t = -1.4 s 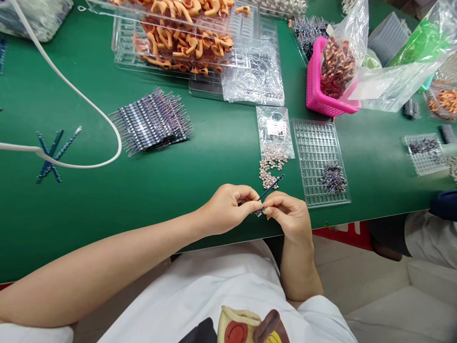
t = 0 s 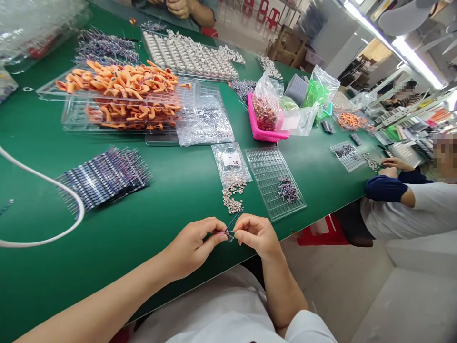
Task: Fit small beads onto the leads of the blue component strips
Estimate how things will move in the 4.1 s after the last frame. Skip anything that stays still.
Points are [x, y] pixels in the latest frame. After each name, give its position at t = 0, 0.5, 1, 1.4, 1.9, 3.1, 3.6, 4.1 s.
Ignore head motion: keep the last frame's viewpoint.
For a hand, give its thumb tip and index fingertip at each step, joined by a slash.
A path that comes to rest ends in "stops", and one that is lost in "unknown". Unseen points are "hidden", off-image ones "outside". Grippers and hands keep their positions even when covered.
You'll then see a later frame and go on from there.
blue component strip: [233, 221] [230, 211] [225, 202] [222, 199] [223, 200] [224, 201] [228, 210] [228, 210]
left hand: [225, 233]/[225, 242] [225, 225]/[224, 232] [222, 219]/[221, 225] [221, 217]/[220, 223] [221, 218]/[219, 224] [222, 219]/[220, 224] [227, 230]/[222, 233] [227, 230]/[222, 233]
right hand: [233, 234]/[234, 235] [302, 184]/[302, 182] [289, 197]/[287, 193] [245, 214]/[240, 213] [249, 212]/[244, 211] [243, 214]/[239, 216] [237, 219]/[235, 220] [236, 222]/[235, 218]

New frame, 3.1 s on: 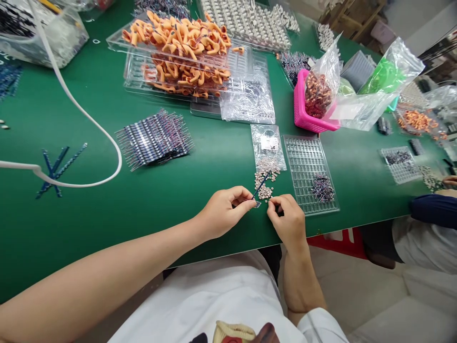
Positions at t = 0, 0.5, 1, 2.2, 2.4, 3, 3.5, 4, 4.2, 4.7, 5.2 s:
blue component strip: [261, 186] [265, 196] [265, 195] [267, 202] [270, 207] [279, 235] [275, 222] [260, 187] [261, 189] stops
left hand: [257, 203]/[253, 206] [264, 215]/[258, 217] [265, 215]/[258, 217] [260, 215]/[259, 218] [259, 216]/[261, 219] [258, 223]/[266, 225] [260, 222]/[264, 225] [261, 206]/[255, 208] [259, 206]/[255, 209] stops
right hand: [274, 203]/[269, 204] [271, 207]/[268, 207] [269, 209]/[270, 206] [267, 209]/[269, 207] [268, 209]/[268, 210] [271, 207]/[269, 208] [271, 208]/[272, 206] [266, 210]/[265, 213] stops

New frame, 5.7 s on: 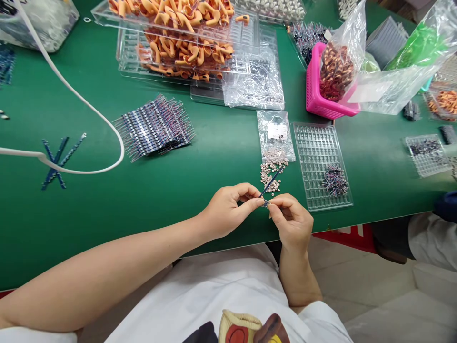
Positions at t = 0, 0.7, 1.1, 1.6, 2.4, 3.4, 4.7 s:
blue component strip: [271, 182] [271, 184] [271, 184] [271, 185] [271, 189] [269, 189] [276, 211]
left hand: [264, 200]/[261, 204] [264, 204]/[260, 209] [263, 205]/[259, 211] [265, 208]/[260, 213] [262, 209]/[256, 216] [261, 201]/[260, 207] [268, 224]/[259, 230]
right hand: [270, 205]/[269, 206] [268, 209]/[268, 210] [268, 210]/[268, 208] [267, 212]/[267, 210] [265, 214]/[265, 212] [268, 205]/[266, 204] [275, 228]/[274, 228]

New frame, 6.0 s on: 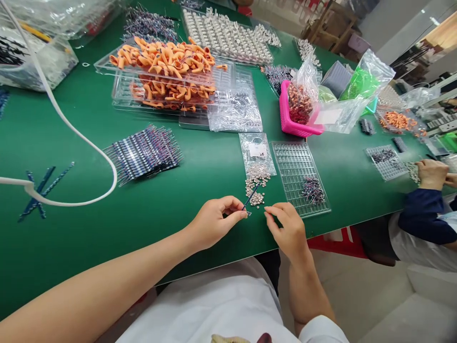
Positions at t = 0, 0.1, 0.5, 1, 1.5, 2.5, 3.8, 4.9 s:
blue component strip: [251, 195] [251, 195] [251, 197] [252, 198] [255, 202] [254, 214] [248, 198] [248, 198]
left hand: [249, 213]/[244, 216] [248, 212]/[244, 216] [248, 213]/[243, 216] [248, 213]/[243, 215] [250, 217]/[245, 220] [251, 224]/[247, 226] [251, 215]/[244, 217] [251, 216]/[244, 217]
right hand: [270, 215]/[263, 211] [267, 214]/[260, 210] [264, 214]/[256, 207] [262, 212]/[255, 209] [260, 212]/[258, 215] [260, 211]/[258, 209] [258, 217]/[254, 216] [256, 216]/[253, 217]

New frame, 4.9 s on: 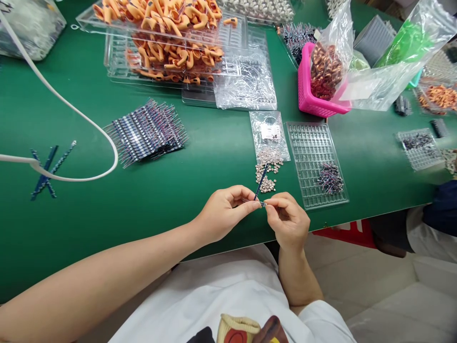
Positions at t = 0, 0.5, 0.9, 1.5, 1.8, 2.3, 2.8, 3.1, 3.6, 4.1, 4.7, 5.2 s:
blue component strip: [260, 185] [261, 181] [261, 180] [262, 187] [262, 189] [265, 192] [262, 189] [262, 182] [267, 187] [267, 194] [265, 187] [262, 179]
left hand: [262, 204]/[255, 205] [263, 206]/[257, 208] [262, 206]/[256, 208] [258, 209]/[254, 214] [258, 210]/[253, 215] [258, 213]/[252, 218] [260, 210]/[255, 213] [260, 203]/[256, 205] [259, 202]/[256, 205] [258, 209]/[256, 216] [260, 205]/[254, 210] [259, 201]/[255, 202]
right hand: [268, 205]/[264, 205] [267, 205]/[264, 208] [267, 206]/[264, 209] [262, 211]/[260, 212] [261, 211]/[260, 212] [260, 215]/[259, 216] [262, 210]/[261, 211] [265, 207]/[262, 203] [266, 205]/[264, 206] [268, 211]/[266, 212] [327, 190]/[324, 191] [329, 186]/[325, 180]

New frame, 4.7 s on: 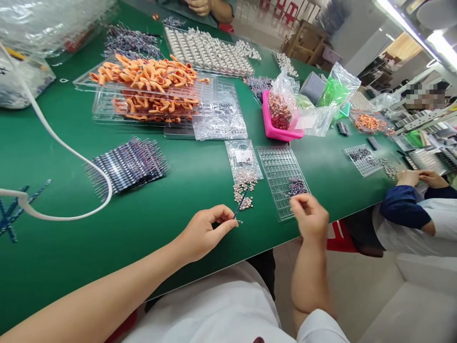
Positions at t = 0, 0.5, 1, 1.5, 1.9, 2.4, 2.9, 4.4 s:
blue component strip: [240, 204] [236, 197] [239, 194] [238, 196] [239, 204] [236, 203] [234, 200] [240, 199]
right hand: [292, 200]/[291, 201] [294, 196]/[291, 191] [255, 206]/[252, 207] [254, 207]/[252, 210] [249, 219]/[248, 218] [248, 218]/[249, 217] [247, 218]/[246, 216] [245, 220]/[245, 224]

